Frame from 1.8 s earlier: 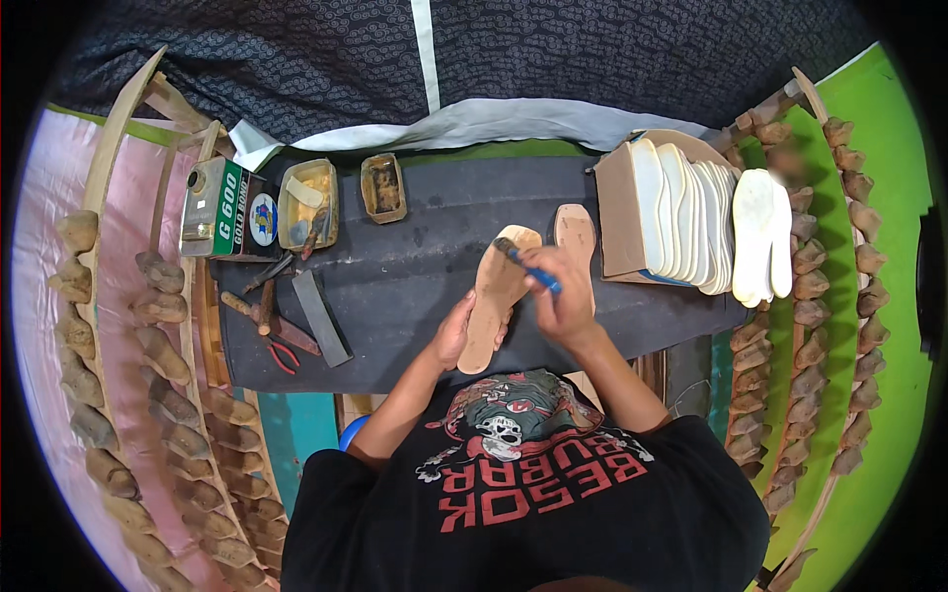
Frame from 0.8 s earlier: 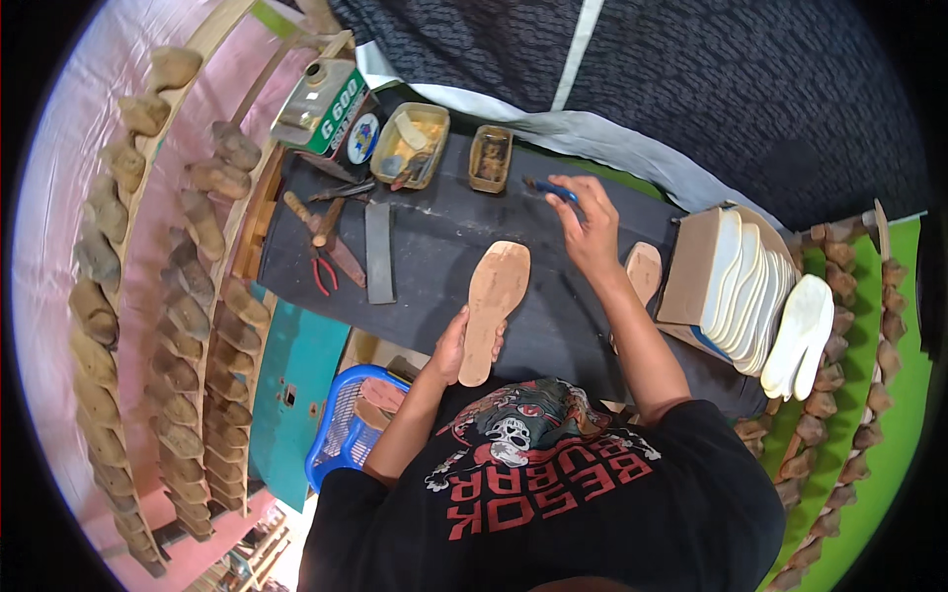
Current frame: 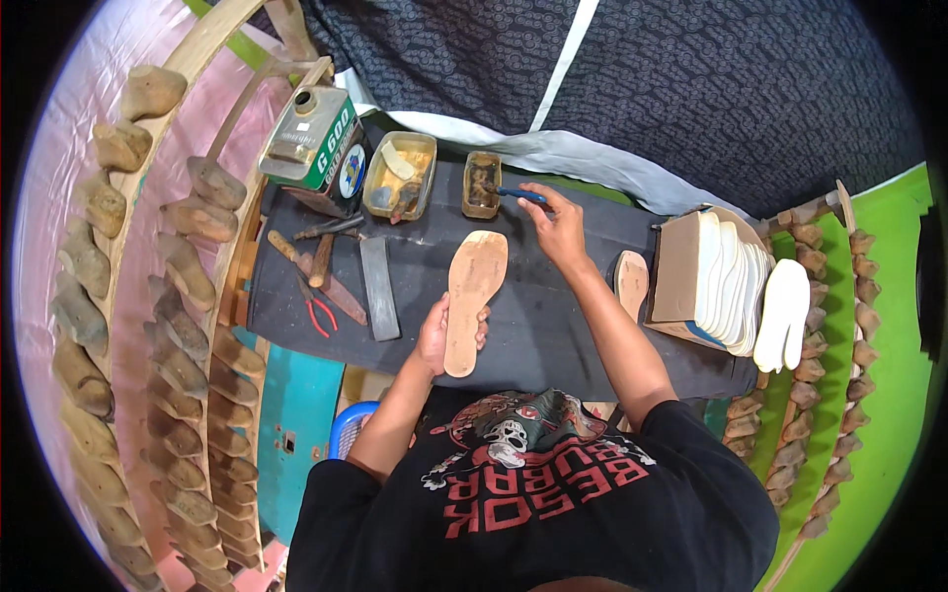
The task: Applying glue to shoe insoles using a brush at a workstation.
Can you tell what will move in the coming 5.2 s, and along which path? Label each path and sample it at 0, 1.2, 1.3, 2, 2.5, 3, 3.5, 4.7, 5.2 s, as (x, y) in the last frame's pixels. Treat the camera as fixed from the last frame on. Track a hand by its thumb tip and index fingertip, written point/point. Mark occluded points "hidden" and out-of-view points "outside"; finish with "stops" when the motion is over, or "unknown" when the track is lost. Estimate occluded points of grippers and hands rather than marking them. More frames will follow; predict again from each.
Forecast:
blue-handled glue brush: (515, 192) (570, 228) (575, 230) (529, 285) (521, 299) (524, 308) (533, 311) (536, 296) (512, 190)
tan insole: (471, 300) (505, 299) (507, 299) (506, 306) (499, 291) (500, 289) (502, 288) (504, 289) (480, 294)
left hand: (449, 294)/(485, 295) (484, 288)/(514, 305) (484, 288)/(514, 306) (486, 294)/(515, 310) (470, 287)/(506, 296) (462, 277)/(504, 279) (467, 271)/(508, 277) (481, 276)/(514, 285) (456, 286)/(490, 288)
right hand: (524, 201)/(526, 187) (572, 234)/(579, 226) (577, 235)/(583, 227) (530, 293)/(536, 280) (527, 314)/(532, 298) (526, 324)/(529, 309) (534, 319)/(541, 304) (539, 308)/(544, 294) (518, 196)/(527, 185)

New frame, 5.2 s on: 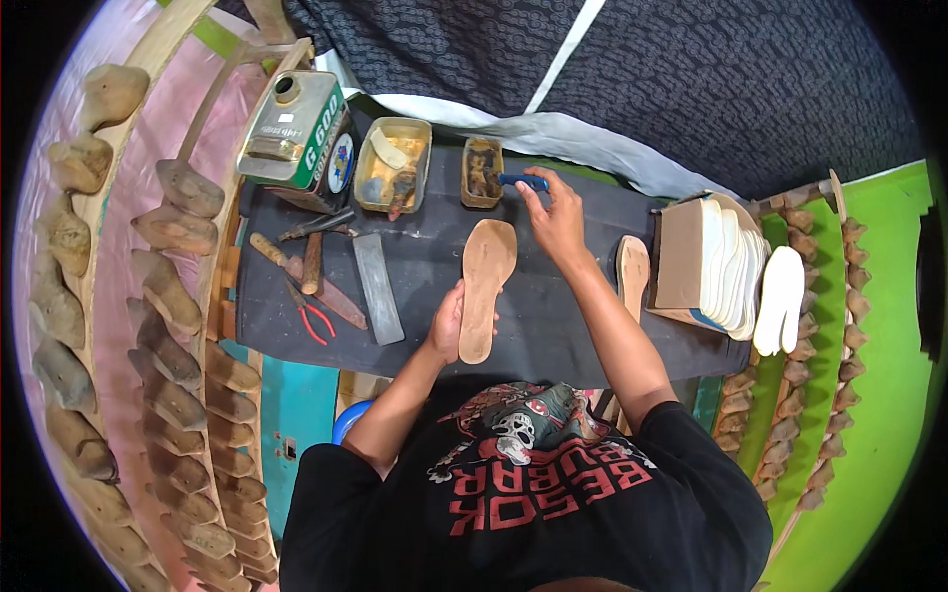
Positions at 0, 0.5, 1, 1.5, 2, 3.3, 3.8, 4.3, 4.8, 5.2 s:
blue-handled glue brush: (514, 179) (535, 174) (556, 318) (597, 367) (632, 376) (577, 262) (491, 185) stops
tan insole: (483, 289) (476, 285) (512, 276) (546, 285) (589, 302) (524, 294) (485, 300) (487, 304) (474, 375) (451, 448)
left hand: (457, 282)/(492, 281) (450, 278)/(485, 275) (482, 262)/(517, 260) (516, 268)/(548, 263) (557, 285)/(586, 284) (496, 285)/(526, 286) (460, 295)/(493, 290) (457, 306)/(487, 291) (458, 388)/(457, 365) (453, 452)/(445, 444)
right hand: (522, 186)/(530, 173) (551, 180)/(557, 172) (561, 334)/(566, 314) (601, 376)/(608, 362) (636, 388)/(643, 375) (581, 278)/(580, 261) (500, 199)/(491, 186) (523, 253)/(535, 212) (493, 374)/(469, 343) (473, 440)/(445, 424)

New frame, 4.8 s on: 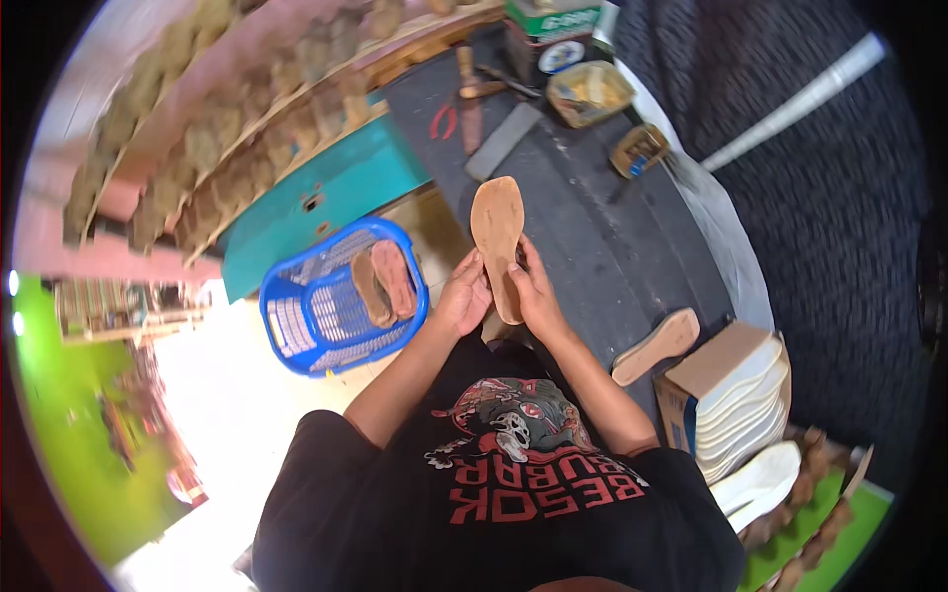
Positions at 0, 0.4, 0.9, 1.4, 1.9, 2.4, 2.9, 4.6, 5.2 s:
tan insole: (501, 247) (413, 305) (349, 327) (361, 298) (371, 279) (368, 283) (368, 283) hidden hidden
left hand: (477, 254)/(495, 242) (409, 318)/(411, 308) (348, 337)/(353, 328) (363, 314)/(360, 303) (371, 297)/(364, 284) (383, 318)/(390, 307) (464, 295)/(476, 280) (606, 261)/(613, 264) (632, 335)/(638, 330)
right hand: (511, 268)/(520, 237) (432, 323)/(429, 293) (364, 344)/(363, 327) (367, 318)/(371, 307) (375, 300)/(380, 285) (422, 312)/(425, 306) (465, 324)/(463, 309) (617, 312)/(646, 311) (617, 347)/(652, 358)

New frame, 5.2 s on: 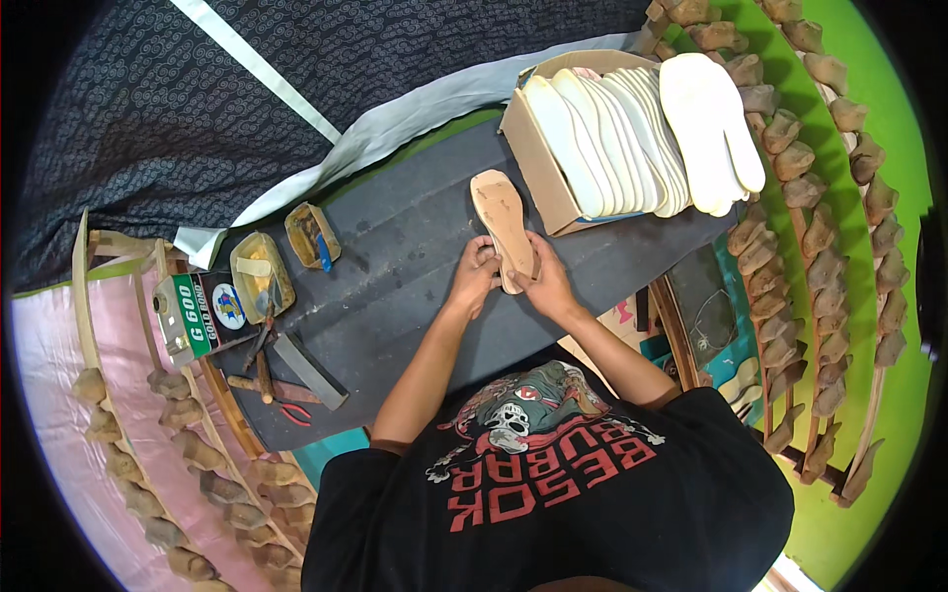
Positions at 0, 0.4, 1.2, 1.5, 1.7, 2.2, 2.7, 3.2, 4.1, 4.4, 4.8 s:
blue-handled glue brush: (321, 249) (321, 249) (321, 249) (321, 249) (321, 249) (329, 251) (313, 238) (310, 213) (435, 211) (466, 245) (479, 292)
tan insole: (501, 232) (470, 244) (456, 255) (449, 293) (424, 303) (387, 316) (391, 310) (388, 303) (442, 284) (446, 287) (457, 283)
left hand: (503, 255)/(500, 240) (476, 273)/(465, 253) (455, 273)/(458, 259) (436, 305)/(448, 289) (414, 316)/(429, 301) (375, 328)/(392, 316) (381, 326)/(397, 312) (378, 319)/(394, 302) (427, 303)/(443, 283) (436, 309)/(450, 285) (447, 305)/(457, 279)
right hand: (513, 273)/(531, 231) (509, 264)/(530, 222) (489, 301)/(478, 266) (471, 314)/(460, 274) (429, 283)/(418, 245) (344, 265)/(330, 247) (321, 243)/(313, 231) (321, 215)/(316, 205) (443, 214)/(439, 202) (471, 248)/(468, 236) (489, 299)/(479, 284)

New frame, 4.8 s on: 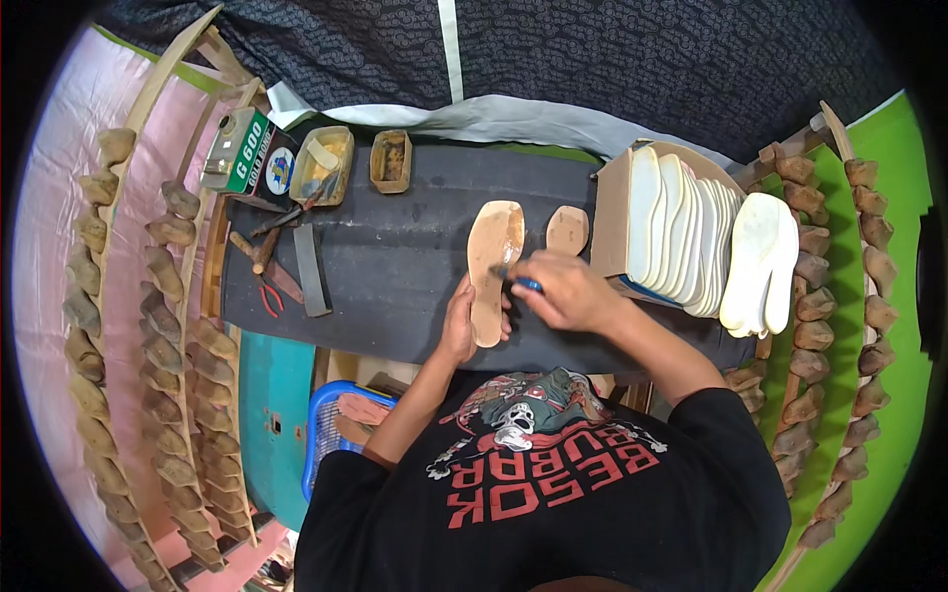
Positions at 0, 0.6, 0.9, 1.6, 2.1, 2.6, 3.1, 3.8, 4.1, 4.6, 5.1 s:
blue-handled glue brush: (518, 280) (502, 299) (511, 253) (500, 312) (486, 278) (409, 186) (398, 177) (451, 182) (449, 242) (488, 291) (495, 303)
tan insole: (490, 272) (491, 269) (489, 270) (479, 264) (474, 276) (415, 278) (404, 271) (423, 255) (446, 264) (490, 284) (490, 301)
left hand: (472, 285)/(491, 270) (467, 282)/(488, 262) (452, 276)/(491, 266) (438, 271)/(474, 253) (429, 280)/(472, 266) (377, 282)/(422, 272) (369, 271)/(414, 270) (378, 252)/(430, 247) (398, 258)/(452, 252) (434, 282)/(490, 274) (437, 314)/(489, 287)
right hand: (520, 293)/(520, 276) (508, 308)/(508, 290) (513, 273)/(516, 254) (501, 325)/(501, 307) (487, 298)/(487, 280) (420, 207)/(417, 187) (402, 184)/(402, 170) (460, 188)/(465, 178) (461, 253)/(461, 240) (497, 302)/(493, 283) (509, 309)/(503, 292)

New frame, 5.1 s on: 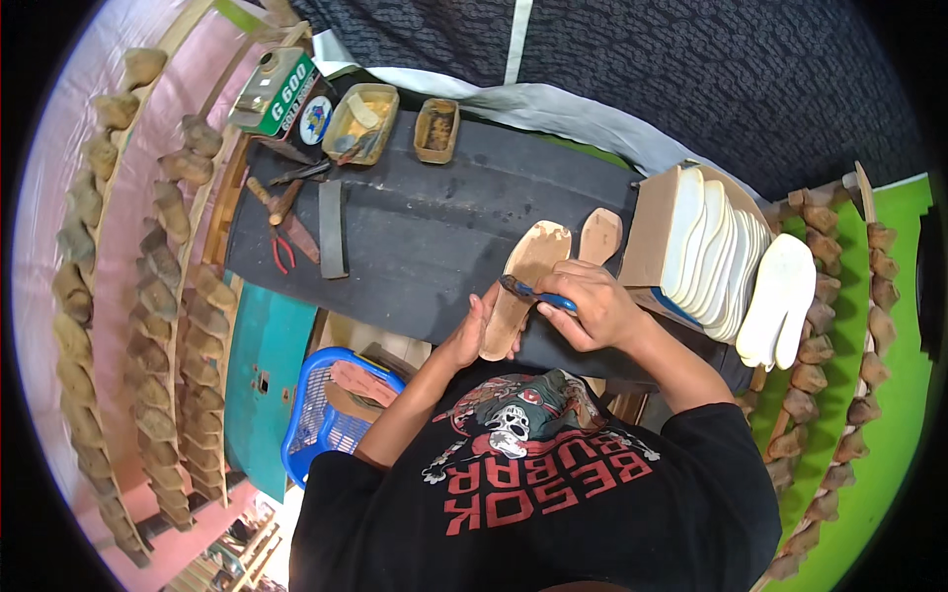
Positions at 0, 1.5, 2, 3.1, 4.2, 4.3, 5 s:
blue-handled glue brush: (539, 295) (607, 225) (589, 227) (505, 253) (441, 142) (439, 137) (494, 181)
tan insole: (520, 290) (522, 288) (529, 297) (487, 273) (447, 239) (448, 236) (469, 221)
left hand: (467, 296)/(517, 275) (467, 297)/(520, 276) (476, 299)/(526, 279) (431, 272)/(489, 260) (411, 221)/(459, 226) (411, 220)/(458, 225) (416, 200)/(473, 202)
right hand: (549, 303)/(547, 284) (612, 225)/(615, 220) (594, 225)/(596, 219) (513, 257)/(512, 240) (444, 145)/(452, 139) (440, 144)/(447, 137) (502, 185)/(503, 175)

